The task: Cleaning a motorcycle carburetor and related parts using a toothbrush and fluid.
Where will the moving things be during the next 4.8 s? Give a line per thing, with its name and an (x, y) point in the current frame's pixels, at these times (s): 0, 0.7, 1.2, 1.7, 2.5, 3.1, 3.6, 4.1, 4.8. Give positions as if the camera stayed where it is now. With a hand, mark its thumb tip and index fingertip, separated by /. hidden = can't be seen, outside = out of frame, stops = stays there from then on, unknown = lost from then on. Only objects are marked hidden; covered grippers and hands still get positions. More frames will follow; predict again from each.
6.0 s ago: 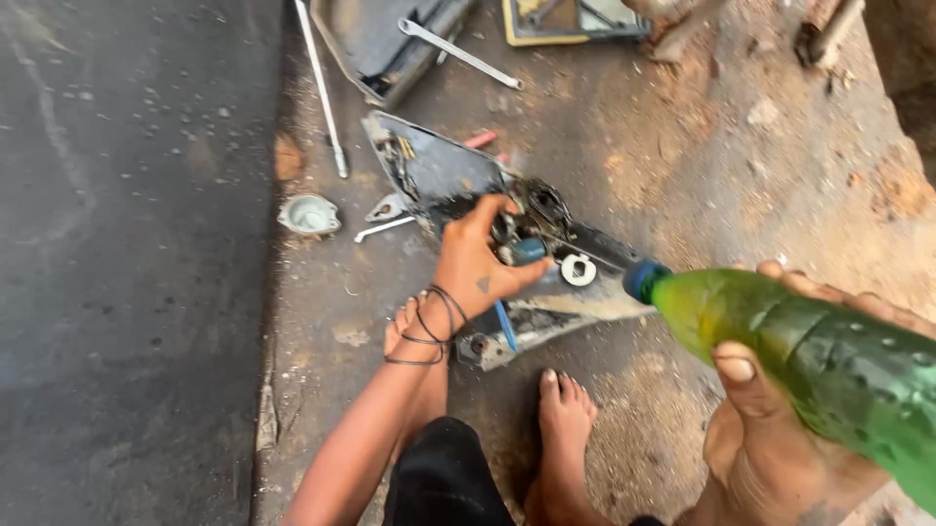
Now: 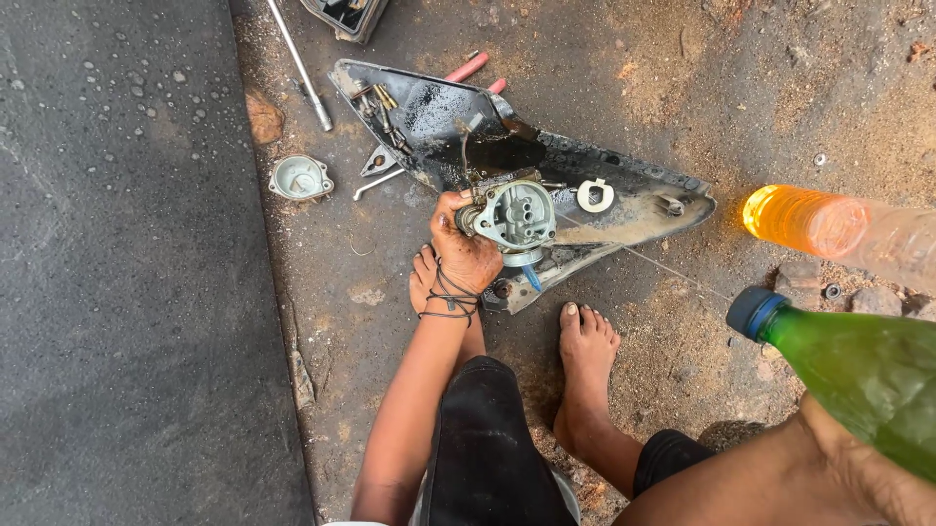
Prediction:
metal carburetor body: (510, 218) (528, 237) (532, 244) (509, 241) (495, 204) (490, 220) (480, 212) (486, 210) (438, 190)
green plastic bottle with blue cap: hidden hidden (811, 359) (819, 368) (833, 369) (846, 386) (848, 393) (845, 424) (663, 334)
left hand: (458, 196)/(475, 194) (476, 203)/(494, 199) (480, 203)/(526, 192) (443, 217)/(476, 206) (475, 192)/(456, 193) (441, 212)/(478, 230) (434, 227)/(479, 238) (439, 216)/(474, 233) (394, 199)/(432, 193)

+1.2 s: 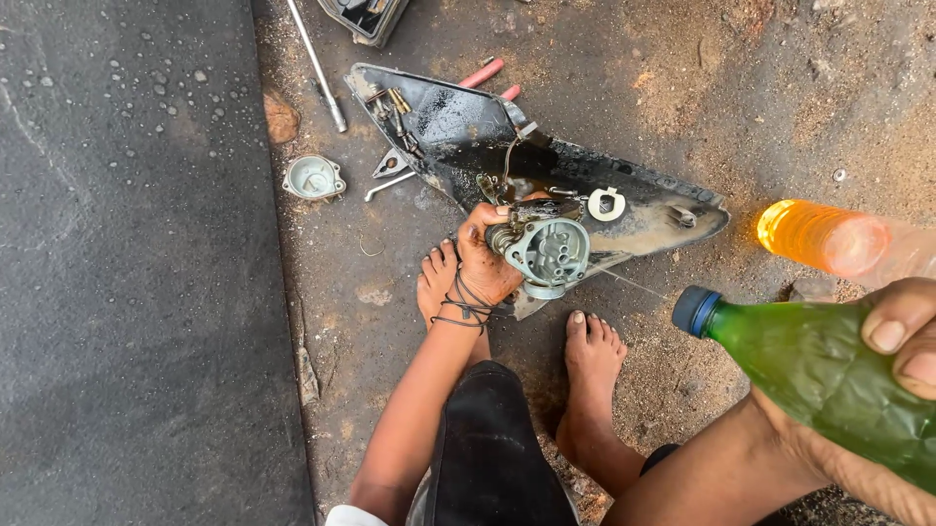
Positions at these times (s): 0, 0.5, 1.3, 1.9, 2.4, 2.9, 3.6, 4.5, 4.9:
metal carburetor body: (546, 251) (523, 247) (510, 210) (505, 226) (494, 218) (501, 216) (454, 194) (459, 184) (452, 184)
green plastic bottle with blue cap: (826, 373) (835, 383) (849, 385) (863, 403) (864, 409) (861, 442) (676, 345) (664, 319) (664, 319)
teal and blue toothbrush: (545, 271) (545, 271) (545, 271) (545, 271) (545, 271) (545, 271) (545, 271) (545, 271) (533, 212)
left hand: (495, 208)/(541, 199) (458, 221)/(491, 212) (492, 197)/(473, 198) (457, 216)/(493, 235) (448, 231)/(492, 244) (454, 221)/(488, 238) (411, 203)/(449, 198) (399, 196)/(438, 203) (384, 199)/(429, 196)
right hand: (856, 408)/(845, 354) (902, 415)/(896, 402) outside/(933, 407) (875, 404)/(884, 411) outside/(928, 439) outside (707, 341)/(647, 324) (523, 272)/(554, 242) (556, 257)/(548, 235)

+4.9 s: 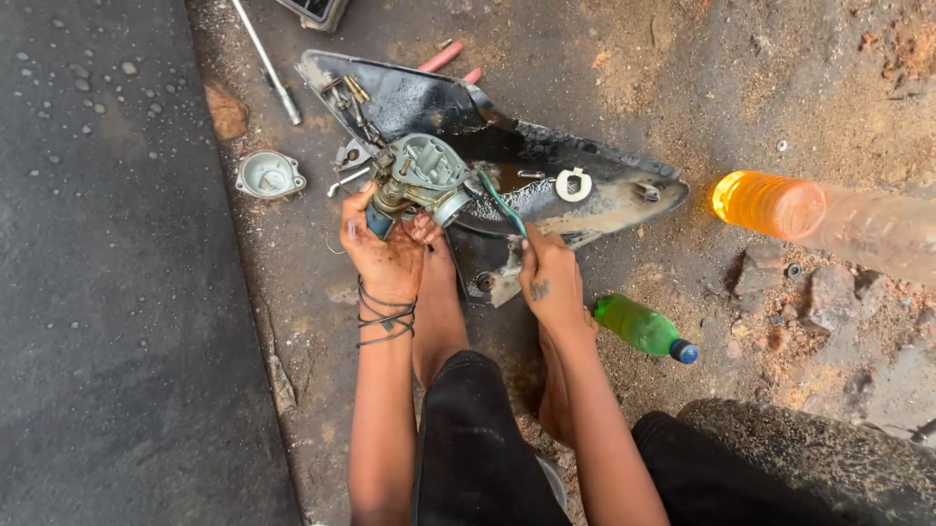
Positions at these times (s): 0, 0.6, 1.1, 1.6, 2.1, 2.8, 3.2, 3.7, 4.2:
metal carburetor body: (420, 178) (445, 158) (466, 148) (479, 165) (487, 182) (478, 187) (491, 186) (489, 188) (483, 194)
teal and blue toothbrush: (509, 215) (544, 239) (535, 267) (547, 240) (522, 239) (517, 236) (572, 212) (555, 206) (528, 244)
left hand: (349, 199)/(397, 192) (373, 171)/(424, 169) (399, 152)/(461, 145) (428, 179)/(464, 192) (440, 190)/(471, 207) (431, 198)/(461, 218) (441, 194)/(469, 220) (436, 201)/(468, 211) (435, 210)/(465, 237)
right hand: (533, 244)/(524, 221) (562, 263)/(544, 262) (559, 276)/(561, 269) (562, 263)/(562, 269) (547, 280)/(550, 286) (551, 283)/(560, 278) (584, 266)/(600, 268) (555, 280)/(562, 271) (545, 317)/(544, 309)

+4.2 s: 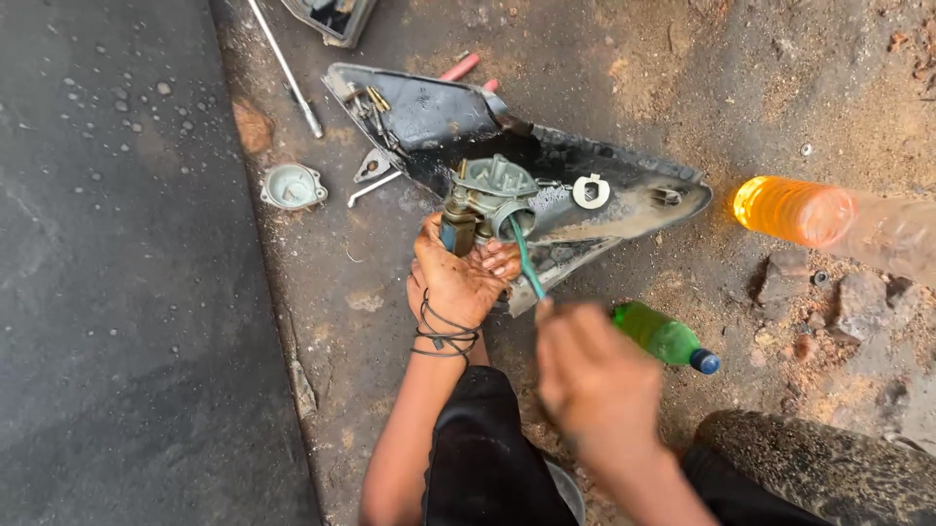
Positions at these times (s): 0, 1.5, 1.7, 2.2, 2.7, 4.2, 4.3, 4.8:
metal carburetor body: (488, 199) (473, 214) (486, 223) (482, 225) (477, 215) (462, 211) (460, 208) (476, 220)
teal and blue toothbrush: (529, 270) (572, 261) (562, 256) (554, 265) (575, 272) (528, 274) (536, 263) (568, 249)
left hand: (441, 214)/(471, 241) (425, 221)/(466, 233) stops
right hand: (550, 324)/(549, 316) (629, 316)/(582, 263) (613, 304)/(562, 254) (609, 312)/(562, 264) (621, 324)/(581, 271) (545, 319)/(541, 283) (562, 311)/(556, 275) (610, 269)/(605, 252)

